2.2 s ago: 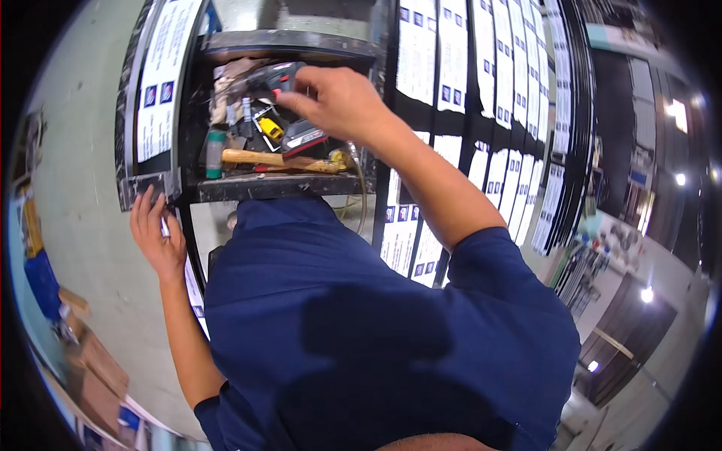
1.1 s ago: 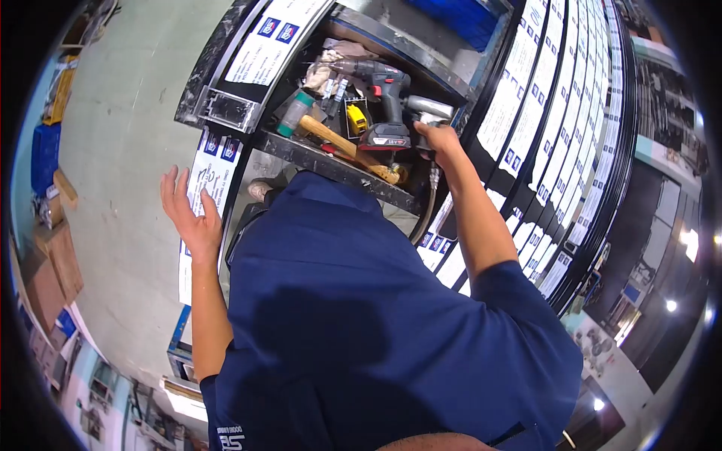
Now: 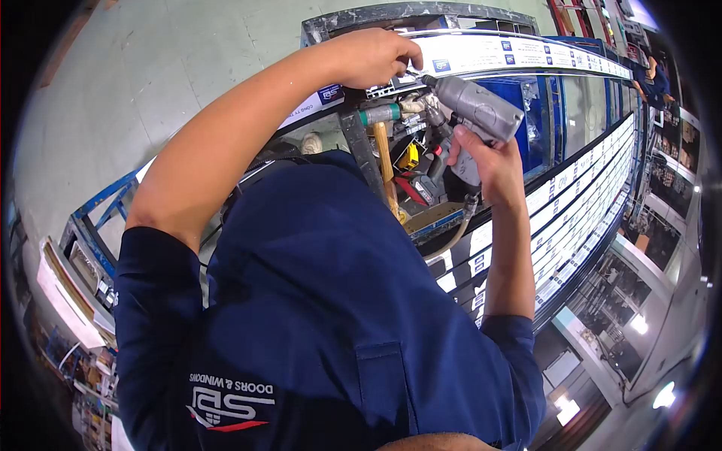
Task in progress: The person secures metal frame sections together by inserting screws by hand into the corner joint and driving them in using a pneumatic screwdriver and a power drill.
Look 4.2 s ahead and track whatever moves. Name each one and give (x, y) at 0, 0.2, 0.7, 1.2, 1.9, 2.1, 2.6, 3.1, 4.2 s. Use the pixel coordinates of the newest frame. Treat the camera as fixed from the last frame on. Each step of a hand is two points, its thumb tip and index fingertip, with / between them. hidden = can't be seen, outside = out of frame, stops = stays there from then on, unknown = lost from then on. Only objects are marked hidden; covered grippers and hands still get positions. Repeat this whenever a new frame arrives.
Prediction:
silver pneumatic screwdriver with hose: (474, 118) (463, 110) (452, 104) (449, 98) (426, 90) (422, 77) (430, 84) (427, 79) (424, 76)
left hand: (399, 68)/(412, 68) (376, 67)/(404, 71) (371, 74)/(395, 76) (368, 75)/(394, 76) (307, 94)/(303, 47) (302, 119)/(293, 60) (305, 118)/(297, 59) (320, 112)/(302, 43) (374, 97)/(354, 32)
right hand: (456, 130)/(456, 116) (448, 125)/(448, 120) (440, 124)/(440, 124) (441, 118)/(443, 113) (427, 121)/(435, 107) (423, 115)/(424, 113) (432, 122)/(440, 109) (433, 117)/(437, 105) (431, 113)/(431, 102)

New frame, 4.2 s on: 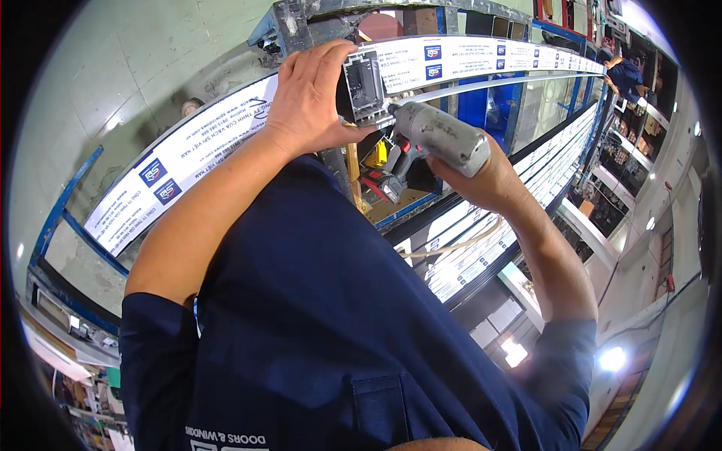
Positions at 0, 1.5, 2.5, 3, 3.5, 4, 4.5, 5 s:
silver pneumatic screwdriver with hose: (442, 138) (458, 148) (454, 168) (454, 171) (434, 163) (437, 161) (433, 158) (422, 161)
left hand: (365, 125)/(355, 43) (339, 128)/(381, 104) (324, 125)/(373, 107) (326, 127)/(374, 110) (338, 132)/(357, 74) (349, 124)/(340, 49) (346, 122)/(344, 45) (367, 123)/(348, 45)
right hand: (432, 164)/(431, 144) (430, 161)/(435, 157) (427, 176)/(426, 168) (426, 179)/(425, 170) (428, 178)/(433, 141) (412, 183)/(412, 159) (418, 184)/(419, 153) (415, 186)/(419, 155)

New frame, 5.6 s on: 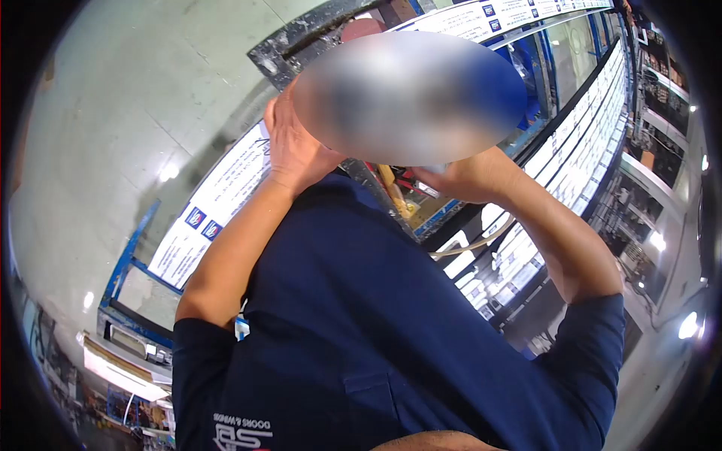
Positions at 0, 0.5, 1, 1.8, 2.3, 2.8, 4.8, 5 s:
black and red cordless drill: hidden hidden hidden (449, 152) (516, 184) (533, 235) (532, 234) (473, 204)
left hand: (352, 141)/(310, 72) (381, 125)/(391, 110) (424, 176)/(435, 144) (395, 184)/(408, 153) (468, 165)/(472, 104) (398, 85)/(389, 94) (340, 85)/(328, 89) (341, 88)/(334, 87)
right hand: (413, 171)/(410, 147) (457, 187)/(462, 175) (443, 132)/(434, 134) (428, 152)/(432, 150) (484, 187)/(499, 177) (492, 190)/(506, 147) (462, 130)/(466, 124) (442, 126)/(436, 109)

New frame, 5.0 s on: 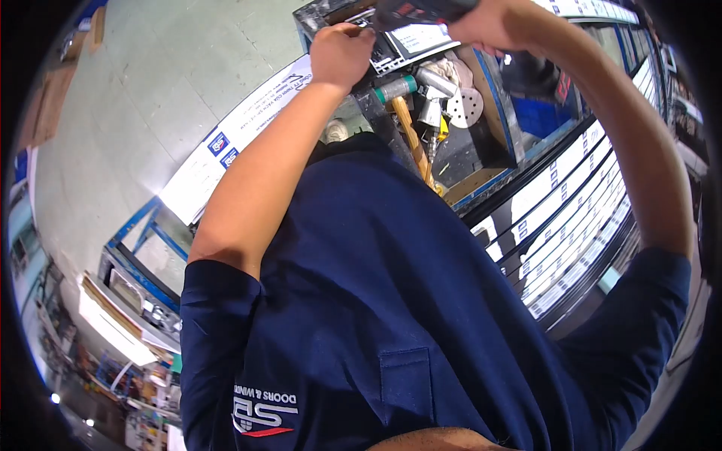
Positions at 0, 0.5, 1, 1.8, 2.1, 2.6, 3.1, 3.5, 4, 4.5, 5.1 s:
black and red cordless drill: (463, 20) (457, 7) (457, 10) (424, 2) (422, 2) outside outside outside outside outside (417, 1)
right hand: (448, 26)/(444, 23) (450, 30)/(446, 13) (454, 32)/(449, 11) (459, 36)/(459, 32) (459, 37)/(465, 38) (459, 35)/(469, 44) (460, 37)/(471, 43) (458, 39)/(459, 43) (455, 35)/(457, 39) (445, 27)/(441, 27) (448, 31)/(452, 30)

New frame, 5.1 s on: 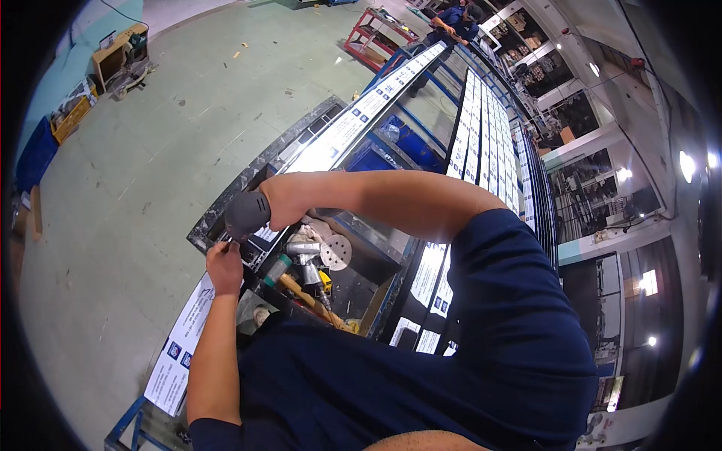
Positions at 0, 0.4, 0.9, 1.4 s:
black and red cordless drill: (248, 213) (248, 210) (254, 217) (262, 222)
left hand: (234, 243)/(233, 247) (234, 243)/(232, 246) (239, 200)/(237, 194) (253, 181)/(263, 188)

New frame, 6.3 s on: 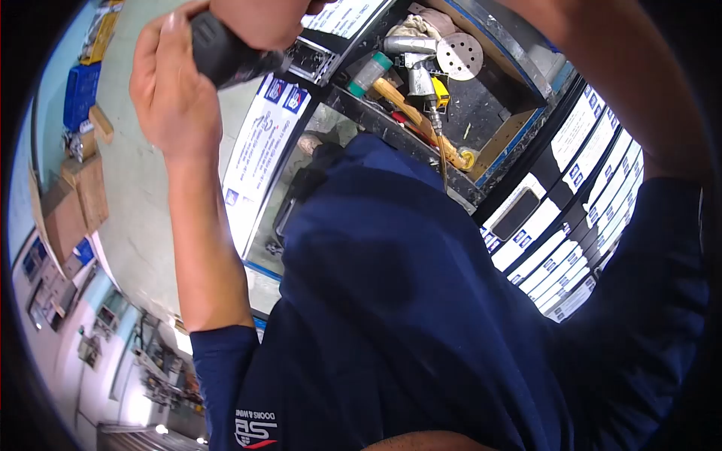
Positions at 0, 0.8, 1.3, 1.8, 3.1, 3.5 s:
black and red cordless drill: (231, 54) (228, 57) (232, 56) (222, 44) (588, 79) (526, 133)
left hand: (167, 21)/(194, 5) (167, 23)/(203, 8) (171, 19)/(208, 7) (282, 76)/(274, 71) (441, 31)/(440, 4) (468, 76)/(472, 59)
right hand: outside (282, 3)/outside (304, 6)/(300, 2) (299, 17)/(295, 10) (572, 100)/(565, 80) (525, 126)/(515, 128)

